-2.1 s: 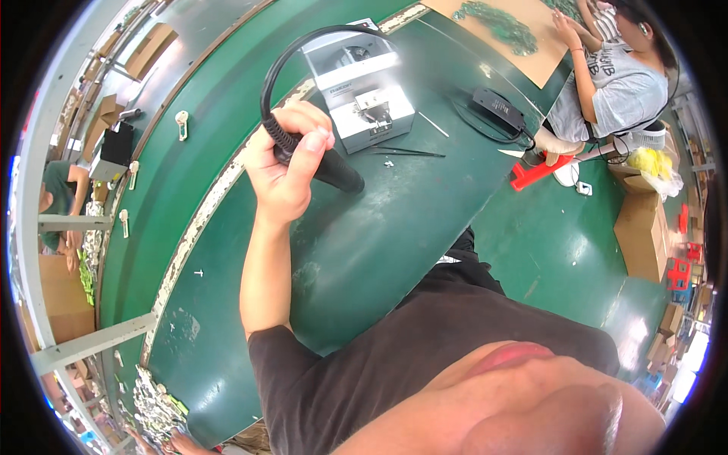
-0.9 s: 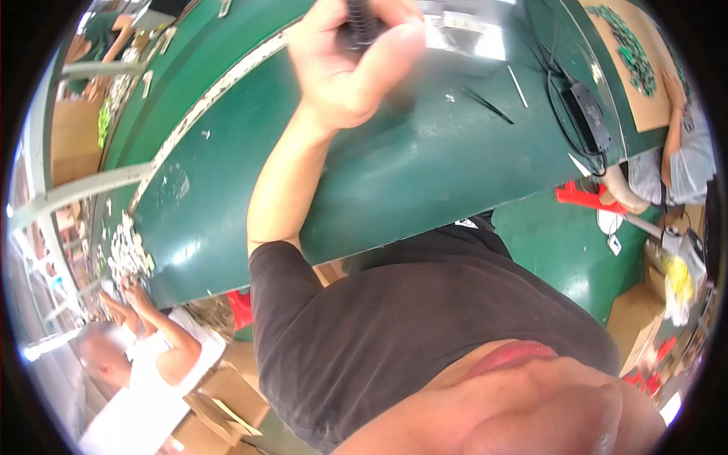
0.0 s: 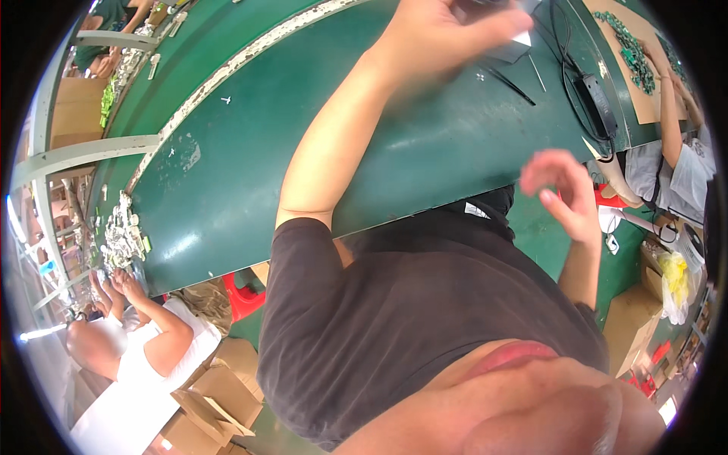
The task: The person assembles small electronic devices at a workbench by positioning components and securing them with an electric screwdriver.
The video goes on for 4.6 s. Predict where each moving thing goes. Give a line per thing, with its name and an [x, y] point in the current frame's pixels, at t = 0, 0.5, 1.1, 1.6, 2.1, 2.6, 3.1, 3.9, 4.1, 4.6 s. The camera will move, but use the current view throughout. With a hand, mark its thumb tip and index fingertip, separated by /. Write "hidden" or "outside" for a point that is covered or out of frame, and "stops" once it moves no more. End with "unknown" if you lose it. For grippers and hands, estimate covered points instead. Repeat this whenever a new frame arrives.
black electric screwdriver: [483, 9] [506, 35] [522, 39] [506, 41] [489, 44] [500, 35] [495, 36] [488, 36] [478, 29] [508, 50]
small device with green circuit board: hidden hidden hidden [436, 67] [440, 82] [445, 87] [443, 84] hidden hidden hidden
left hand: [531, 25]/outside outside outside [454, 89]/[445, 78] [442, 100]/[441, 85] [443, 103]/[442, 91] [443, 102]/[443, 88] outside outside outside
right hand: [541, 198]/[533, 160] [445, 61]/[450, 14] [460, 51]/[485, 6] unknown

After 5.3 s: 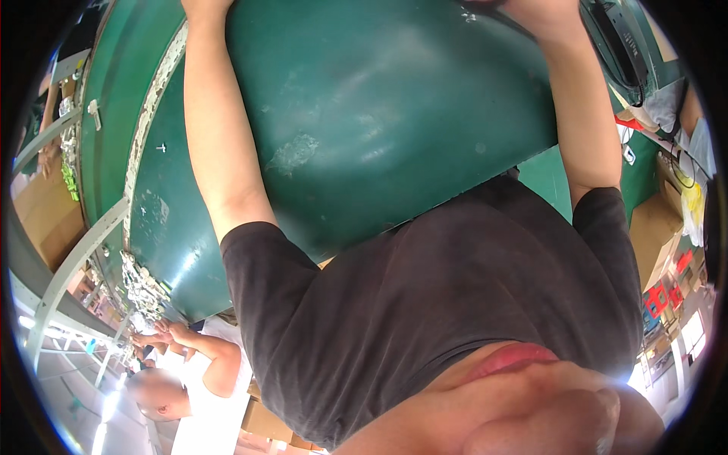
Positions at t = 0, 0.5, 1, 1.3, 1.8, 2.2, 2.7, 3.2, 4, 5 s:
black electric screwdriver: hidden hidden hidden hidden hidden hidden hidden [493, 7] outside hidden

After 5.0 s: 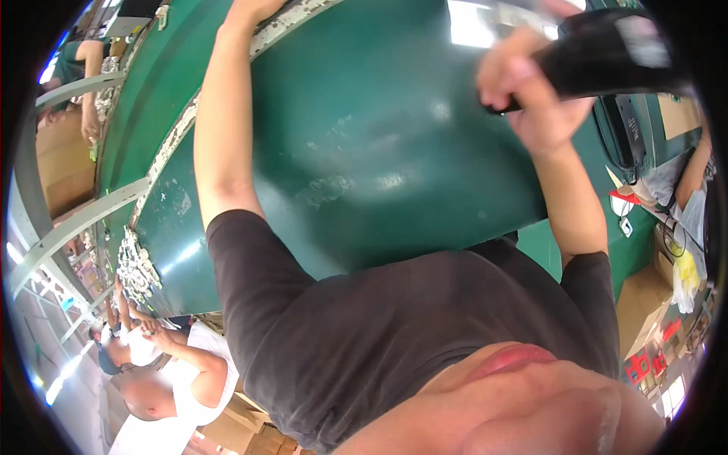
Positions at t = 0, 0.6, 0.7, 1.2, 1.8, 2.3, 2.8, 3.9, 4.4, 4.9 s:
black electric screwdriver: [586, 63] [545, 75] [543, 88] [536, 89] [532, 87] [531, 88] [528, 74] [557, 48] [535, 81] [525, 68]
small device with green circuit board: hidden [419, 107] [419, 102] [425, 104] [425, 103] [423, 105] [441, 131] hidden hidden hidden
left hand: outside [459, 142]/[464, 90] [440, 142]/[440, 109] [453, 135]/[452, 116] [452, 134]/[452, 118] [455, 136]/[458, 119] [448, 142]/[444, 128] [444, 135]/[451, 105] [446, 137]/[447, 124] [446, 147]/[447, 125]
right hand: [519, 64]/outside [552, 10]/outside [540, 37]/outside [480, 67]/outside [474, 68]/outside [474, 73]/[505, 6] [462, 81]/[479, 13] unknown

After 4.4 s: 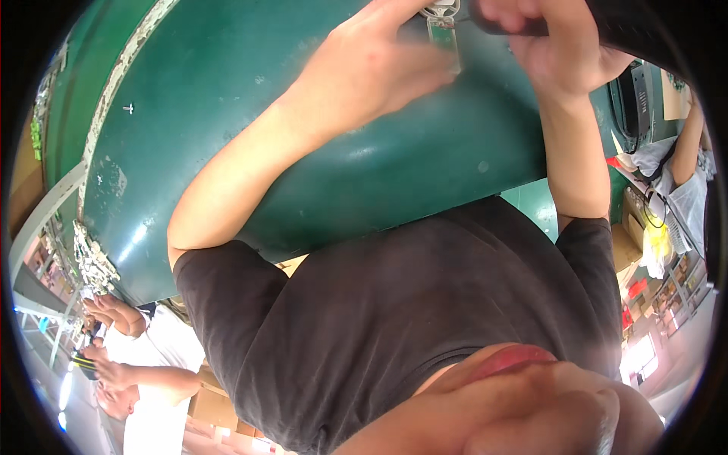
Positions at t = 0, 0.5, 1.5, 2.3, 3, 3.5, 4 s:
black electric screwdriver: [609, 25] [589, 5] outside [624, 34] [594, 14] [604, 30] [613, 22]

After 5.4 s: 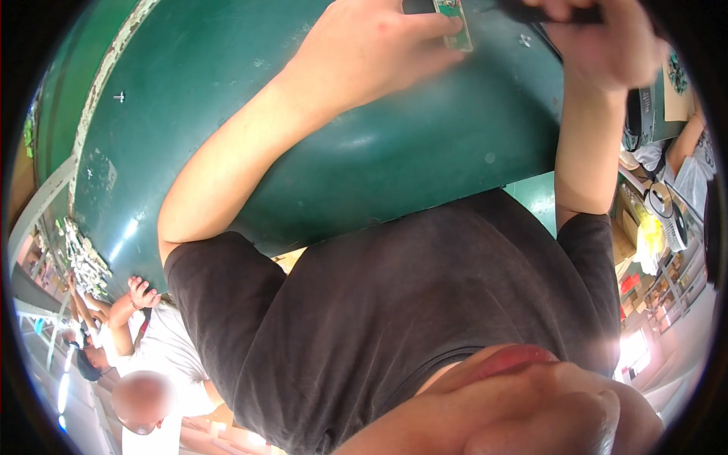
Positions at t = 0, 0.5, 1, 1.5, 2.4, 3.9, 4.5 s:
black electric screwdriver: [580, 14] [591, 14] [602, 14] [612, 15] hidden [587, 1] [609, 9]

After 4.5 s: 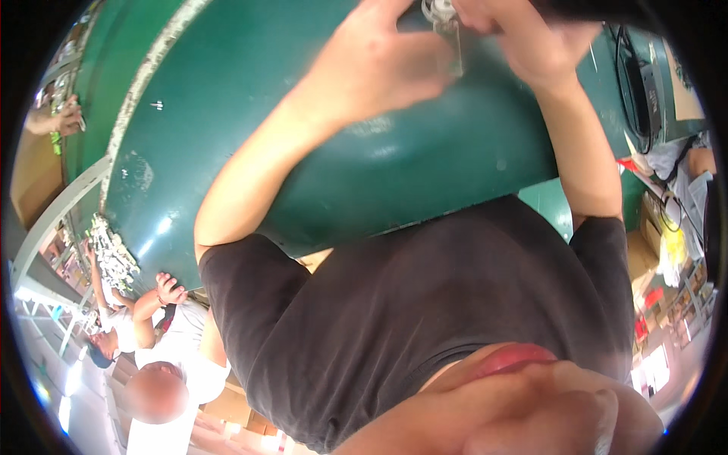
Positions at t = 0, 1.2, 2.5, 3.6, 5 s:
black electric screwdriver: [580, 9] [612, 31] [643, 38] [619, 34] [628, 28]
small device with green circuit board: hidden [457, 41] outside hidden hidden
small device with green circuit board: hidden hidden hidden [468, 44] [439, 27]
left hand: [441, 66]/[451, 45] [467, 64]/[466, 43] outside [452, 68]/[467, 56] [438, 50]/[439, 21]

